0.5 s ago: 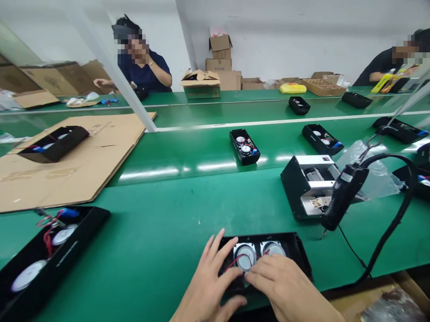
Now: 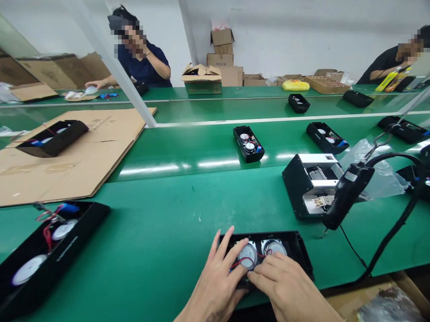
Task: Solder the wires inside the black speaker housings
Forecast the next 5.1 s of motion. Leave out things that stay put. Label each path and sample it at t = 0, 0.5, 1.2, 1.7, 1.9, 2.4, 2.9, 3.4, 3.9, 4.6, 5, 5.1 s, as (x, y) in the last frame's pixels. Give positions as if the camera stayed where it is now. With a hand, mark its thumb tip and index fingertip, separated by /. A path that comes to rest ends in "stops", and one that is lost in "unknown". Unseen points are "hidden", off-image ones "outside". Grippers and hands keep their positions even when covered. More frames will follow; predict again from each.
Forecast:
black speaker housing: (265, 264) (264, 265) (265, 243) (262, 244) (262, 243) (266, 244) (267, 243) (266, 246) (259, 255) (259, 237) stops
black hanging electric screwdriver: (346, 197) (346, 197) (346, 197) (346, 197) (346, 197) (346, 197) (346, 197) (346, 197) (347, 195) outside (359, 183) (370, 200)
left hand: (239, 277)/(246, 269) (243, 281)/(245, 274) (250, 273)/(243, 260) (254, 268)/(238, 251) (253, 265)/(237, 250) (254, 266)/(240, 252) (257, 268)/(242, 257) (250, 280)/(252, 267) (249, 286)/(244, 273) (253, 261)/(246, 258) (254, 256)/(250, 253) (256, 260)/(249, 253)
right hand: (263, 280)/(250, 282) (261, 288)/(245, 284) (260, 266)/(246, 251) (257, 260)/(253, 249) (258, 259)/(256, 250) (255, 257)/(248, 243) (252, 258)/(243, 239) (254, 274)/(246, 258) (349, 205)/(362, 191) (399, 181)/(407, 184) (336, 181)/(342, 184) (344, 192)/(348, 194)

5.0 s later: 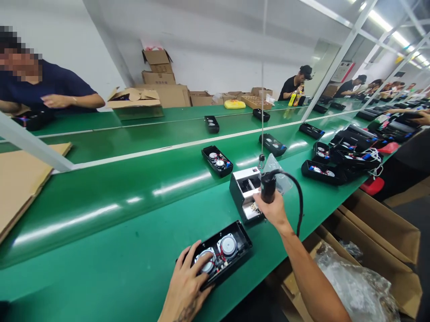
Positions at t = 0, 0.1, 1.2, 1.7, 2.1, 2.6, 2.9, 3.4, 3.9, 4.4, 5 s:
black hanging electric screwdriver: (268, 192) (273, 204) hidden (223, 279) (254, 230) (281, 189) (273, 204) (276, 248) (266, 245) (265, 244) (275, 250)
left hand: (213, 281)/(207, 281) (215, 284)/(207, 281) (220, 283)/(216, 279) (216, 278)/(217, 278) (218, 278)/(217, 272) (217, 283)/(208, 281) (216, 286)/(206, 284) (218, 283)/(208, 285) (219, 283)/(207, 285) (218, 283)/(209, 285) (220, 287)/(215, 276)
right hand: (254, 195)/(260, 195) (257, 204)/(263, 202) unknown

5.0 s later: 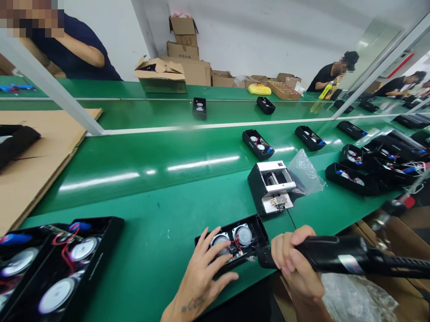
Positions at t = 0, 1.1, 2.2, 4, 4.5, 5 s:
black speaker housing: (232, 243) (234, 247) (231, 242) (198, 153) stops
black speaker housing: (77, 267) (77, 267) (77, 267) (77, 267) (100, 280) (191, 266)
black hanging electric screwdriver: (316, 254) (315, 252) (295, 273) hidden hidden (287, 205)
left hand: (235, 269)/(232, 258) (238, 257)/(241, 257) (238, 257)/(242, 258) (134, 242)/(140, 229) (137, 285)/(134, 269) (196, 284)/(205, 273)
right hand: (293, 249)/(296, 247) (291, 242)/(294, 242) (260, 258)/(269, 263) unknown

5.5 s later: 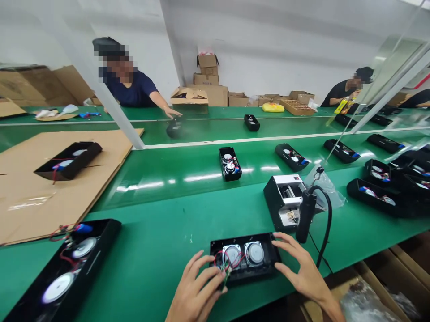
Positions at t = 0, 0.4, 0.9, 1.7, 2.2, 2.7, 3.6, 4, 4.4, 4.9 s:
black speaker housing: (245, 259) (244, 258) (245, 260) (248, 261) (244, 242) (244, 241) (247, 249) (245, 258) (242, 257) (246, 251)
black hanging electric screwdriver: (305, 216) (305, 216) (305, 216) (305, 216) (305, 216) (305, 216) (305, 216) (307, 215) (328, 225) (322, 201)
left hand: (217, 283)/(225, 277) (235, 266)/(235, 262) (222, 281)/(228, 270) (235, 281)/(234, 275) (236, 260)/(227, 249) (237, 259)/(223, 247) (234, 276)/(236, 267) (235, 285)/(230, 277) (235, 283)/(229, 276) (242, 278)/(236, 270)
right hand: (279, 261)/(271, 245) (252, 270)/(245, 270) (250, 271)/(243, 277) (248, 287)/(238, 285) (241, 245)/(233, 240) (237, 255)/(231, 239) (241, 271)/(234, 258) (301, 221)/(316, 209) (309, 220)/(317, 219) (300, 199)/(308, 198)

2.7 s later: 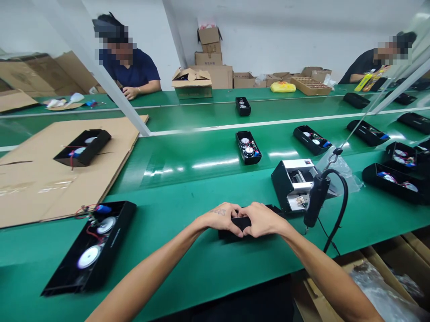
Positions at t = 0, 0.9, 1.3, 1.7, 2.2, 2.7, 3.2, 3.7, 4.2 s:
black speaker housing: (250, 223) (254, 231) (252, 238) (250, 237) (254, 232) (256, 233) (257, 233) (258, 235) (260, 236)
black hanging electric screwdriver: (316, 201) (316, 201) (317, 199) (340, 210) (335, 186) (358, 247) (330, 243) (331, 261) (331, 264)
left hand: (244, 239)/(231, 228) (241, 253)/(243, 246) (242, 261)/(238, 254) (242, 259)/(236, 253) (249, 256)/(243, 248) (254, 256)/(247, 250) (254, 254)/(248, 249) (255, 258)/(249, 251) (254, 259)/(250, 251)
right hand: (244, 235)/(238, 221) (248, 250)/(241, 238) (311, 206)/(327, 194) (319, 204)/(328, 204) (311, 184)/(319, 182) (317, 234)/(331, 221) (294, 235)/(305, 221) (291, 242)/(299, 237) (288, 243)/(297, 244)

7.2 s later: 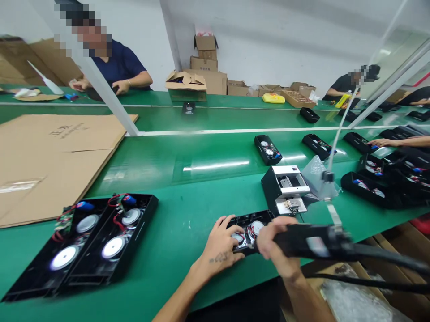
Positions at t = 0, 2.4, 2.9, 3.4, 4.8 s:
black speaker housing: (247, 234) (230, 148) stops
black speaker housing: (120, 237) (120, 237) (147, 235) (205, 245) (240, 243)
black hanging electric screwdriver: (304, 241) hidden (298, 204) stops
left hand: (243, 255)/(241, 251) (176, 214)/(179, 204) (170, 252)/(170, 236) (205, 263)/(215, 252) (217, 250)/(218, 249)

